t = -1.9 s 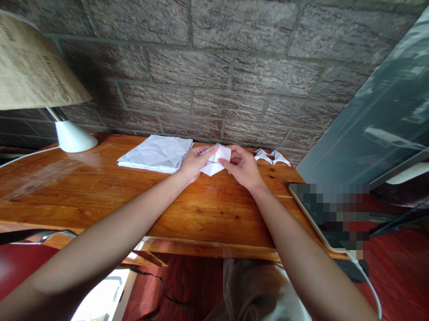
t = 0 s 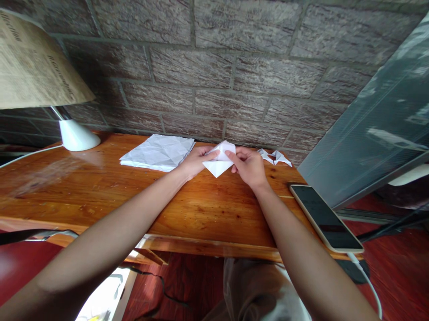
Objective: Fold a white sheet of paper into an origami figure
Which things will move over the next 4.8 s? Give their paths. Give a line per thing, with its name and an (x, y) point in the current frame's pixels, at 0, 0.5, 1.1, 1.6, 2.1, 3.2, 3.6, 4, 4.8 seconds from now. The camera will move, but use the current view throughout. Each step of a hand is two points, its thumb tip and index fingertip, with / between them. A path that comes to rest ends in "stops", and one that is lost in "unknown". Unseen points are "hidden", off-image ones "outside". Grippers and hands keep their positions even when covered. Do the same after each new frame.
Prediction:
left hand: (223, 151)/(223, 154) (225, 158)/(223, 154) (224, 151)/(221, 147) (220, 148)/(216, 147) (219, 147)/(214, 147) (221, 149)/(217, 147) (223, 149)/(218, 141) (225, 153)/(223, 149) (225, 155)/(223, 149)

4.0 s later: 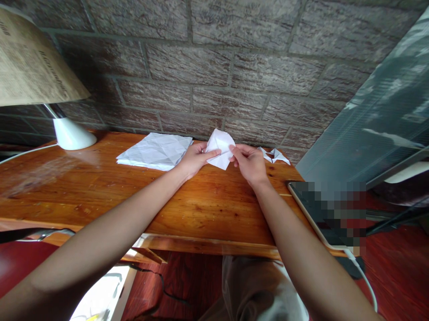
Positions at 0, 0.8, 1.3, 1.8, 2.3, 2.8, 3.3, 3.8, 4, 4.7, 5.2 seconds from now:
folded white origami paper: (220, 149) (220, 149) (217, 148) (213, 150) (212, 151) (212, 151) (220, 150) (220, 150) (219, 156) (223, 161) (221, 164)
left hand: (223, 152)/(222, 147) (224, 153)/(221, 147) (221, 148)/(219, 146) (216, 140)/(214, 144) (214, 139)/(212, 143) (214, 141)/(211, 141) (225, 153)/(221, 144) (224, 151)/(219, 136) (226, 150)/(223, 143) (224, 151)/(226, 148) (225, 154)/(225, 154)
right hand: (229, 144)/(227, 149) (229, 145)/(227, 148) (228, 144)/(225, 147) (224, 148)/(221, 150) (222, 149)/(219, 152) (222, 150)/(220, 153) (230, 145)/(229, 147) (227, 147)/(229, 147) (226, 148)/(227, 148) (228, 148)/(230, 145) (224, 152)/(226, 148)

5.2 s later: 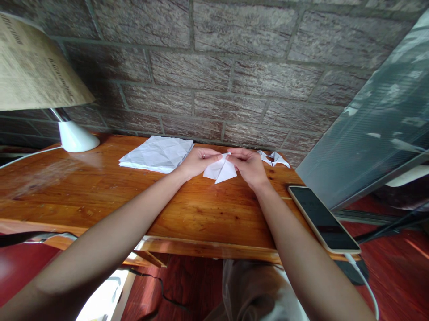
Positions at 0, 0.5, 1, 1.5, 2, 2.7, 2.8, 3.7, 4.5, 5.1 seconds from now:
folded white origami paper: (221, 168) (219, 166) (218, 168) (218, 168) (219, 169) (221, 163) (220, 165) (228, 160) (227, 157) (218, 159)
left hand: (225, 157)/(225, 157) (223, 152)/(220, 154) (223, 158)/(222, 157) (226, 155)/(222, 156) (226, 155)/(221, 158) (222, 149)/(222, 152) (222, 150)/(222, 154) (223, 152)/(223, 149) (218, 161)/(223, 142) (216, 154)/(219, 143)
right hand: (224, 155)/(226, 151) (224, 155)/(223, 161) (222, 156)/(220, 161) (221, 157)/(221, 157) (213, 169)/(215, 162) (218, 161)/(220, 153) (217, 161)/(219, 156) unknown

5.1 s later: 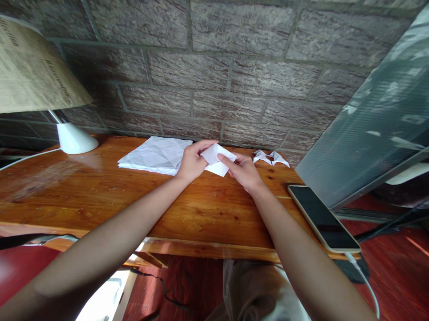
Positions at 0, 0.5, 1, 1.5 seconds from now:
right hand: (219, 154)/(221, 164) (218, 156)/(221, 166) (228, 144)/(225, 163) (225, 147)/(222, 163)

